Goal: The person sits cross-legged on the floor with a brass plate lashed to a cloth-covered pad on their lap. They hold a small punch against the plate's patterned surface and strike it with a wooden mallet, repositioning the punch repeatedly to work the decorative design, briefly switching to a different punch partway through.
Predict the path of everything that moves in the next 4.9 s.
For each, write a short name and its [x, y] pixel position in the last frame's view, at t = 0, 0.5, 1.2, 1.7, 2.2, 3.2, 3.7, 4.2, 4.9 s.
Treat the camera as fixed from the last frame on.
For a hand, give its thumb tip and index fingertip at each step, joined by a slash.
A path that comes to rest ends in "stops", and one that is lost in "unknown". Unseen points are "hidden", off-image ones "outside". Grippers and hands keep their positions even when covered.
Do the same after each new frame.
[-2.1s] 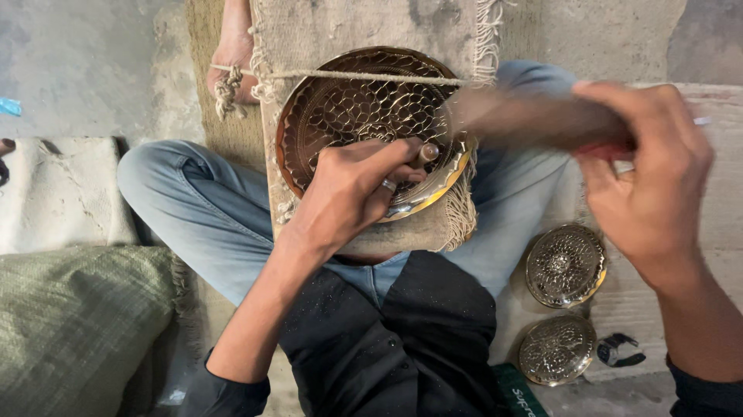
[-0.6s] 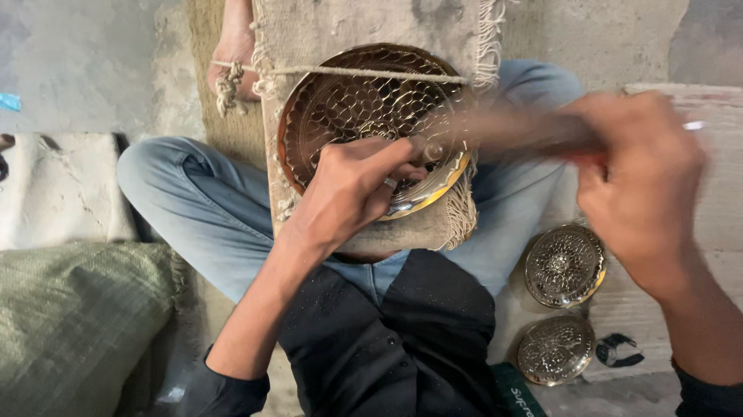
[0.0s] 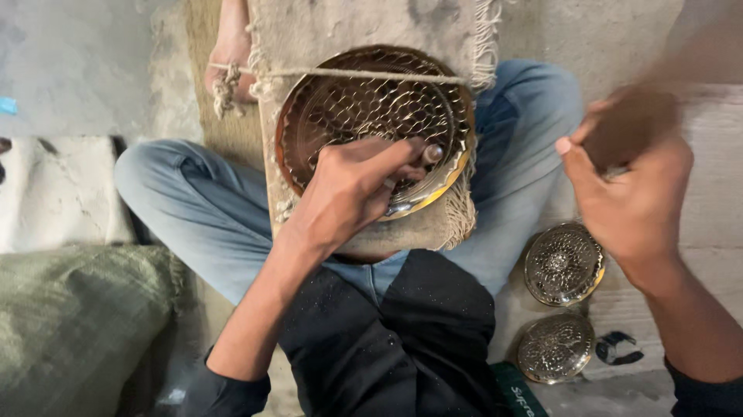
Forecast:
wooden mallet with red tape: [656, 98] [518, 144] [668, 117] [537, 154] [600, 128] [534, 131] [547, 130] [665, 101] [524, 137]
left hand: [381, 186]/[417, 146] [378, 192]/[411, 161] [401, 180]/[429, 141] [389, 181]/[419, 158] [388, 175]/[430, 143] [388, 173]/[420, 143] [389, 172]/[425, 132] [388, 177]/[423, 131] [388, 181]/[421, 145]
right hand: [574, 150]/[579, 115] [577, 149]/[582, 129] [569, 182]/[622, 135] [590, 166]/[613, 119] [584, 182]/[634, 142] [585, 141]/[600, 99] [580, 148]/[592, 99] [572, 142]/[596, 111] [579, 149]/[584, 112]

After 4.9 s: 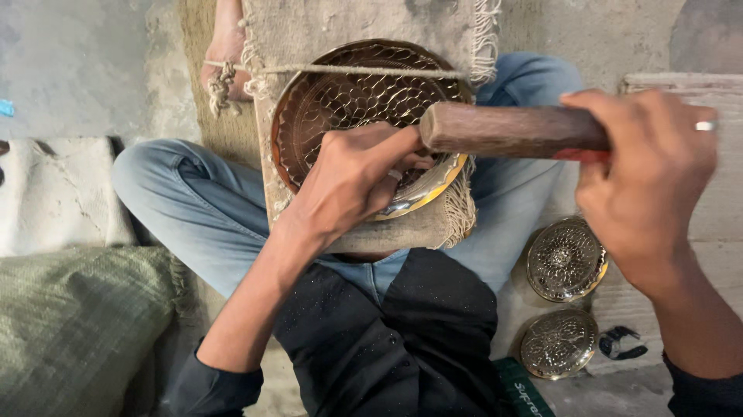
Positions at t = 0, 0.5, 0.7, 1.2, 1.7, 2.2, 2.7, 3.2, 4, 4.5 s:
wooden mallet with red tape: [525, 131] [639, 109] [644, 105] [531, 128] [546, 128] [672, 96] [534, 136] [617, 136] [573, 132] [556, 148]
thick metal punch: [437, 142] [437, 142] [438, 142] [436, 139] [437, 141] [440, 141] [409, 142] [371, 142] [451, 146] [455, 148]
left hand: [387, 177]/[420, 141] [388, 173]/[424, 129] [383, 177]/[421, 133] [383, 176]/[416, 142] [382, 176]/[419, 134] [384, 175]/[422, 132] [384, 175]/[413, 146] [376, 150]/[399, 129] [393, 159]/[437, 130] [395, 158]/[440, 128]
right hand: [581, 143]/[586, 105] [576, 138]/[598, 101] [580, 137]/[598, 104] [583, 144]/[595, 106] [575, 145]/[594, 104] [603, 151]/[604, 115] [589, 149]/[600, 113] [565, 174]/[603, 146] [562, 158]/[621, 122] [584, 159]/[599, 133]

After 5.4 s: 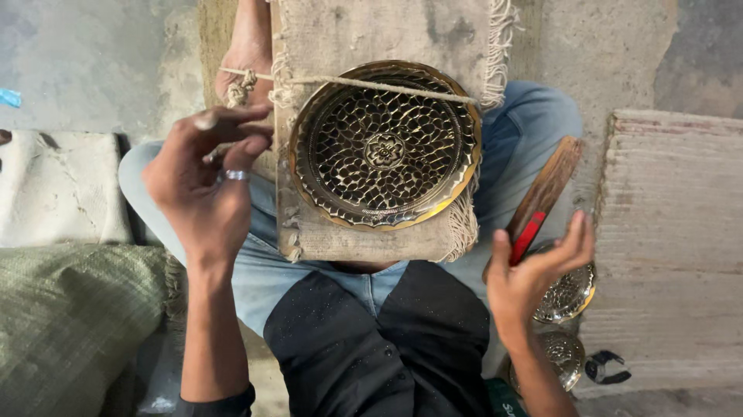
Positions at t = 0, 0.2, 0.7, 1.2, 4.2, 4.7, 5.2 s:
wooden mallet with red tape: [541, 206] [554, 201] [554, 201] [554, 201] [554, 201] [554, 201] [594, 193]
thick metal punch: [210, 124] [239, 90] [278, 66] [279, 64] hidden hidden hidden
slim metal punch: hidden hidden hidden hidden hidden [404, 169] [454, 176]
left hand: [255, 128]/[239, 107] [277, 107]/[268, 78] [293, 96]/[288, 63] [297, 96]/[290, 63] unknown
right hand: [502, 229]/[582, 214] [488, 215]/[506, 192] [476, 145]/[518, 125] [477, 155]/[512, 139] [468, 149]/[485, 107] [530, 196]/[577, 177] [544, 237]/[567, 204]

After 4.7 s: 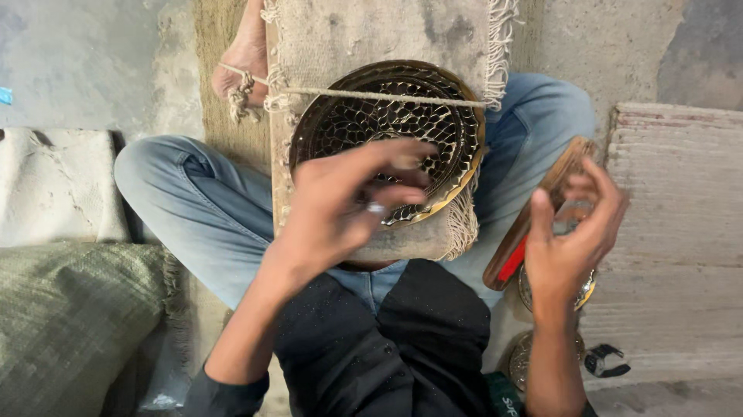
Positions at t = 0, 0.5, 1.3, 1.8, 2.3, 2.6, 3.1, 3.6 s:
wooden mallet with red tape: [535, 213] [597, 189] [670, 128] [540, 157] [542, 160] [627, 139] [632, 146] [559, 175]
slim metal punch: [404, 166] [455, 172] [457, 166] [457, 167] [459, 167] [459, 170] stops
left hand: [404, 190]/[417, 152] [399, 197]/[445, 167] [404, 189]/[439, 158] [403, 193]/[438, 167] [397, 190]/[441, 161] [402, 190]/[442, 166] [399, 191]/[445, 165] [399, 192]/[448, 167]
right hand: [531, 191]/[579, 172] [545, 233]/[568, 199] [572, 169]/[604, 129] [573, 175]/[582, 133] [555, 173]/[591, 141] [558, 177]/[586, 147] [558, 177]/[582, 150] [571, 178]/[590, 154]

